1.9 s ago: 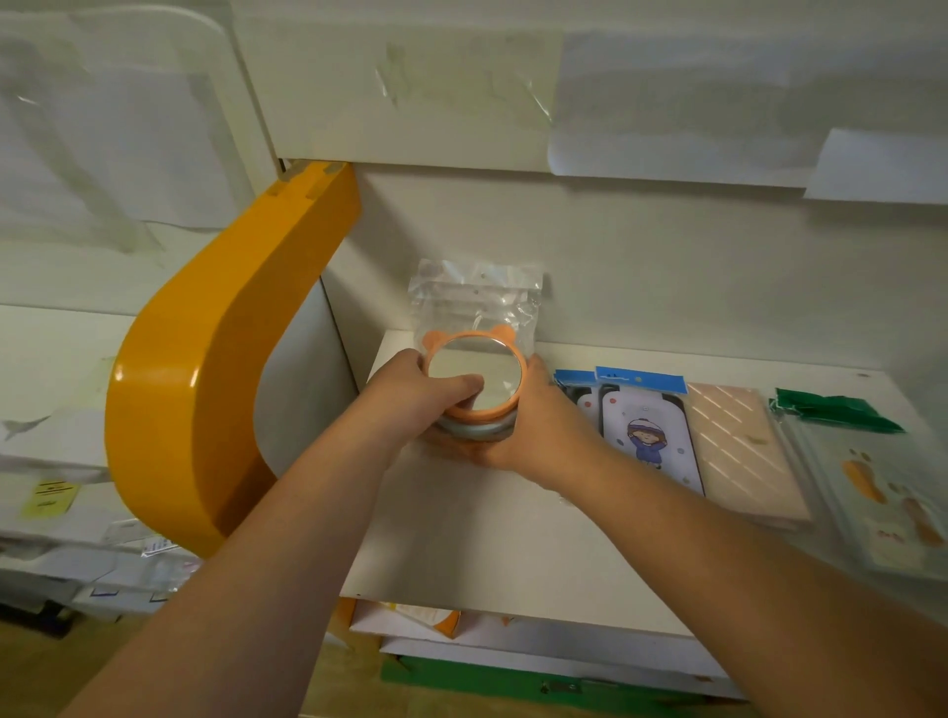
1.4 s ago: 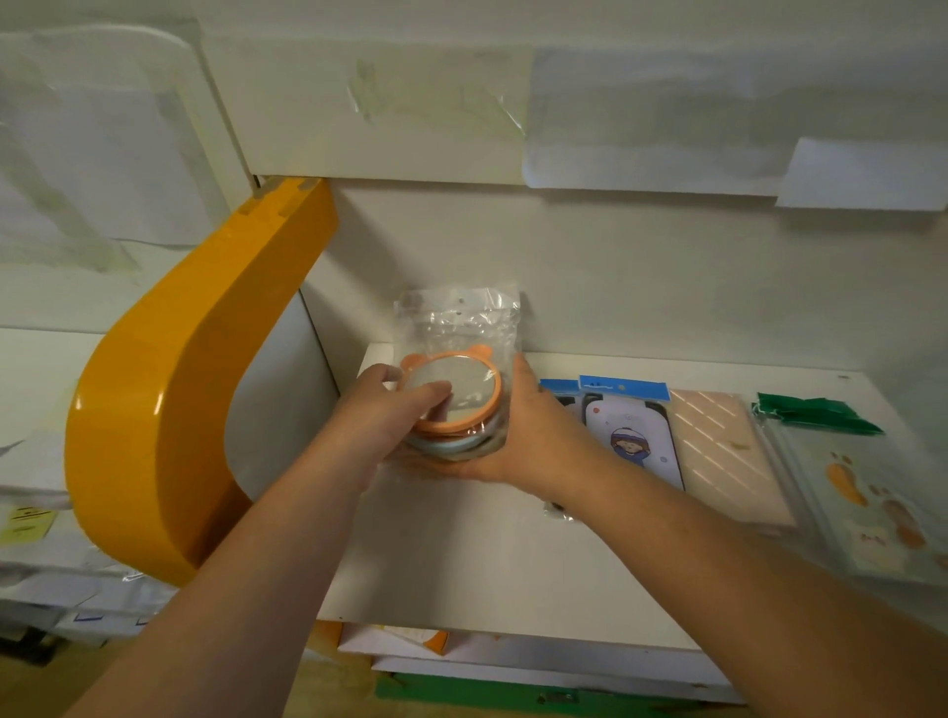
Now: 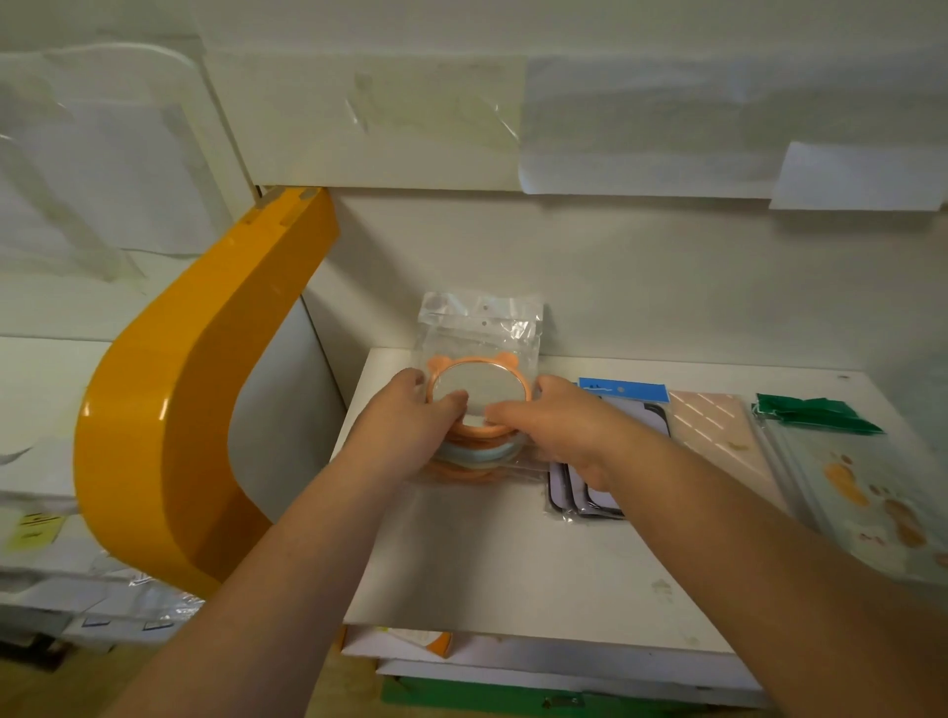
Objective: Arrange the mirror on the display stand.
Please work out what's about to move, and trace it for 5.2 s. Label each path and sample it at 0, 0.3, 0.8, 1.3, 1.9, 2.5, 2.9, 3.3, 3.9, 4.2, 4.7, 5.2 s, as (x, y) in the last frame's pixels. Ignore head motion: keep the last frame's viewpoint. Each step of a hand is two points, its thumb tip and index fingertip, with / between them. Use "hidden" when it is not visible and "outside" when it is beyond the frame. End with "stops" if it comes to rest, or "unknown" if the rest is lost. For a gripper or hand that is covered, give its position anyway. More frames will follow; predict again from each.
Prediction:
left hand: (464, 389)/(438, 385) (461, 389)/(437, 383) (458, 395)/(455, 404) (463, 399)/(462, 404) (460, 400)/(457, 399) (465, 393)/(422, 378) (463, 385)/(403, 372) (466, 399)/(411, 381) (480, 400)/(426, 377) (479, 401)/(454, 410) (476, 400)/(470, 414) (476, 399)/(468, 410)
right hand: (485, 414)/(499, 413) (465, 419)/(471, 407) (487, 418)/(489, 412) (466, 456)/(511, 364) (448, 467)/(499, 382) (462, 479)/(513, 356) (462, 484)/(504, 350) (465, 475)/(495, 353) (480, 457)/(496, 377) (458, 474)/(500, 359) (454, 476)/(493, 363) (475, 471)/(491, 353)

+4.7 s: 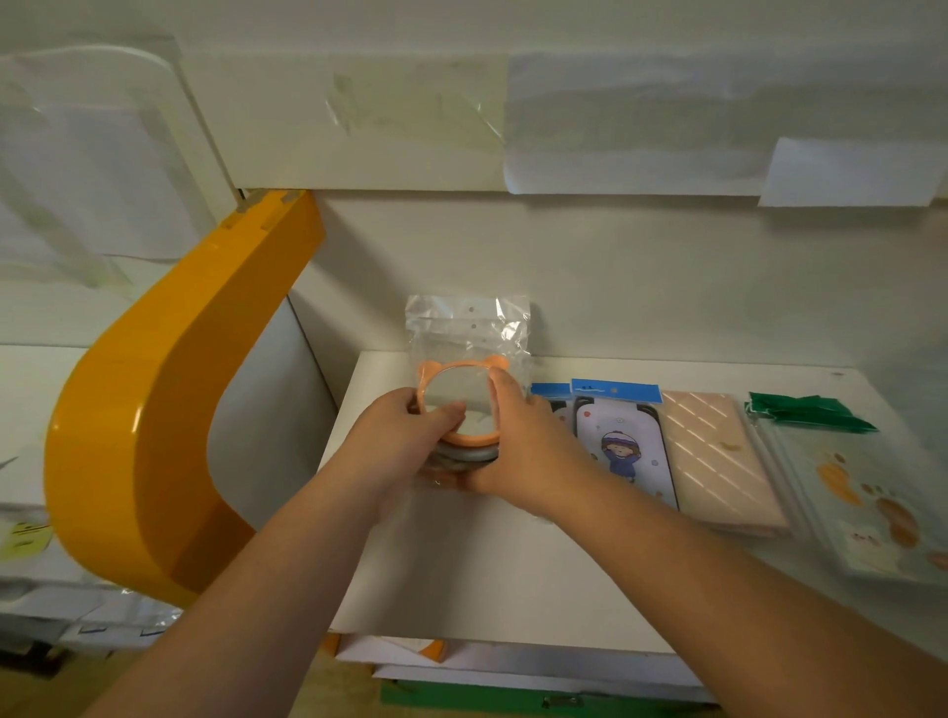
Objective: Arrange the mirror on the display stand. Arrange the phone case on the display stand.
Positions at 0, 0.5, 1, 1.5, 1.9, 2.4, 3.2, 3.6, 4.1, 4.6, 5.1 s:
stack of purple cartoon phone cases: (618, 450) (618, 450) (618, 450) (618, 450) (618, 450) (618, 450) (618, 450) (655, 461) (665, 462) (677, 450) (716, 464)
left hand: (464, 404)/(459, 418) (464, 403)/(457, 414) (463, 393)/(451, 403) (466, 405)/(441, 395) (472, 407)/(456, 404) (471, 383)/(402, 372) (648, 543)/(644, 460) (641, 551)/(621, 492) (618, 495)/(615, 495) (656, 470)/(620, 460) (671, 514)/(638, 465)
right hand: (443, 482)/(482, 366) (464, 475)/(480, 356) (462, 480)/(486, 355) (447, 468)/(495, 351) (452, 466)/(499, 349) (446, 481)/(497, 355) (649, 489)/(642, 433) (638, 520)/(637, 455) (660, 523)/(650, 460) (679, 521)/(668, 457) (745, 450)/(707, 420)

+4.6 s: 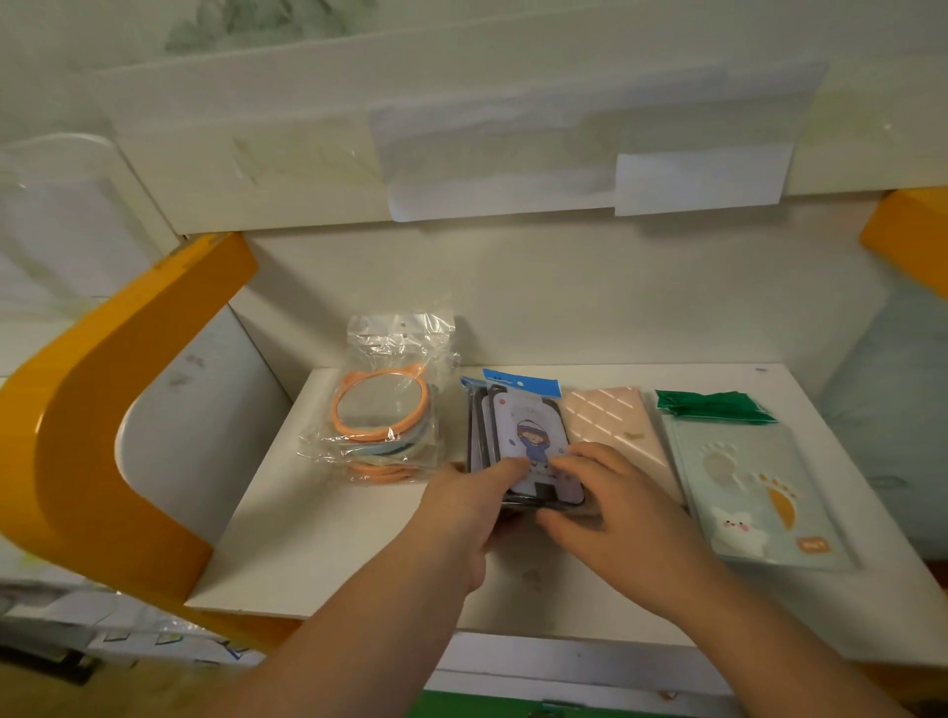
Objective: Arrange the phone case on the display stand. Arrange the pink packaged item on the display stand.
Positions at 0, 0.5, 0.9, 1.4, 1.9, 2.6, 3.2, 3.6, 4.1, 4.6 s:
stack of purple cartoon phone cases: (527, 441) (518, 446) (536, 510) (549, 524) (546, 486) (500, 444) (494, 438) stops
left hand: (531, 462)/(510, 456) (505, 496)/(485, 454) (522, 570)/(504, 495) (540, 581)/(509, 494) (541, 528)/(503, 461) (489, 473)/(499, 479) (491, 462)/(498, 467) (479, 463)/(492, 470) (545, 545)/(546, 531) (630, 542)/(623, 508)
right hand: (537, 508)/(542, 451) (562, 436)/(551, 412) (538, 539)/(557, 475) (542, 555)/(554, 493) (548, 489)/(550, 450) (504, 434)/(495, 439) (508, 488)/(507, 453) (507, 489)/(508, 449) (571, 489)/(566, 436) (633, 532)/(639, 498)

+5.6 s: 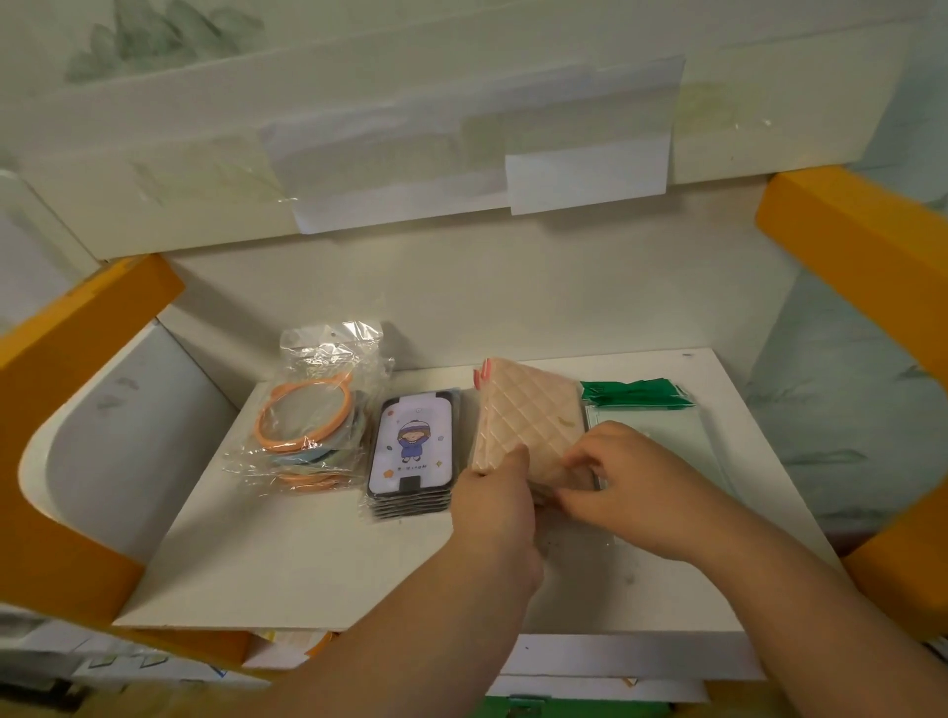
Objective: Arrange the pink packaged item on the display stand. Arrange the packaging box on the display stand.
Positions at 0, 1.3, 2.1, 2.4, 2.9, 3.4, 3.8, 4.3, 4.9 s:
stack of pink quilted packaged items: (529, 423) (521, 508) (534, 429) (519, 428) (521, 432) (512, 430) (521, 455) stops
stack of green paw-print packages: (661, 434) (661, 434) (661, 434) (661, 434) (661, 434) (661, 434) (661, 434) (673, 454) (704, 469)
left hand: (524, 449)/(519, 458) (518, 570)/(463, 486) (496, 457)/(507, 457) (492, 448)/(489, 458) (496, 471)/(504, 473) (554, 450)/(549, 406) (658, 502)/(664, 471) (693, 481)/(650, 440) (688, 470)/(666, 454)
right hand: (550, 493)/(568, 486) (535, 544)/(564, 472) (550, 430)/(539, 415) (552, 448)/(531, 446) (556, 447)/(531, 440) (578, 437)/(555, 391) (694, 487)/(726, 462) (716, 478)/(704, 463) (723, 478)/(715, 456)

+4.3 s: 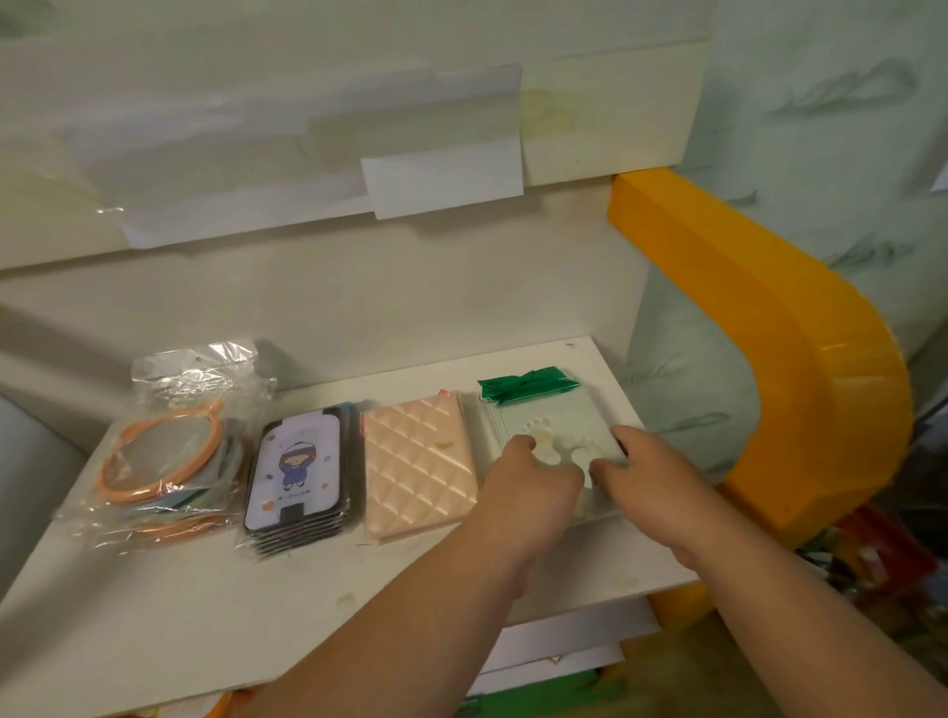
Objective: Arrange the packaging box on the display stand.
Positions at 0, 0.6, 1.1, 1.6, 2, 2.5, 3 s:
stack of green paw-print packages: (554, 441) (580, 450) (581, 437) (576, 424) (562, 425) (561, 414) (561, 416)
left hand: (570, 465)/(534, 431) (566, 455)/(547, 442) (543, 464)/(535, 412) (556, 453)/(543, 413) (560, 421)/(540, 425) (581, 417)/(549, 420) (585, 439)/(543, 428)
right hand: (593, 458)/(584, 445) (597, 458)/(590, 438) (592, 465)/(602, 417) (585, 459)/(602, 400) (574, 426)/(574, 442) (574, 430)/(577, 448) (574, 450)/(576, 451)

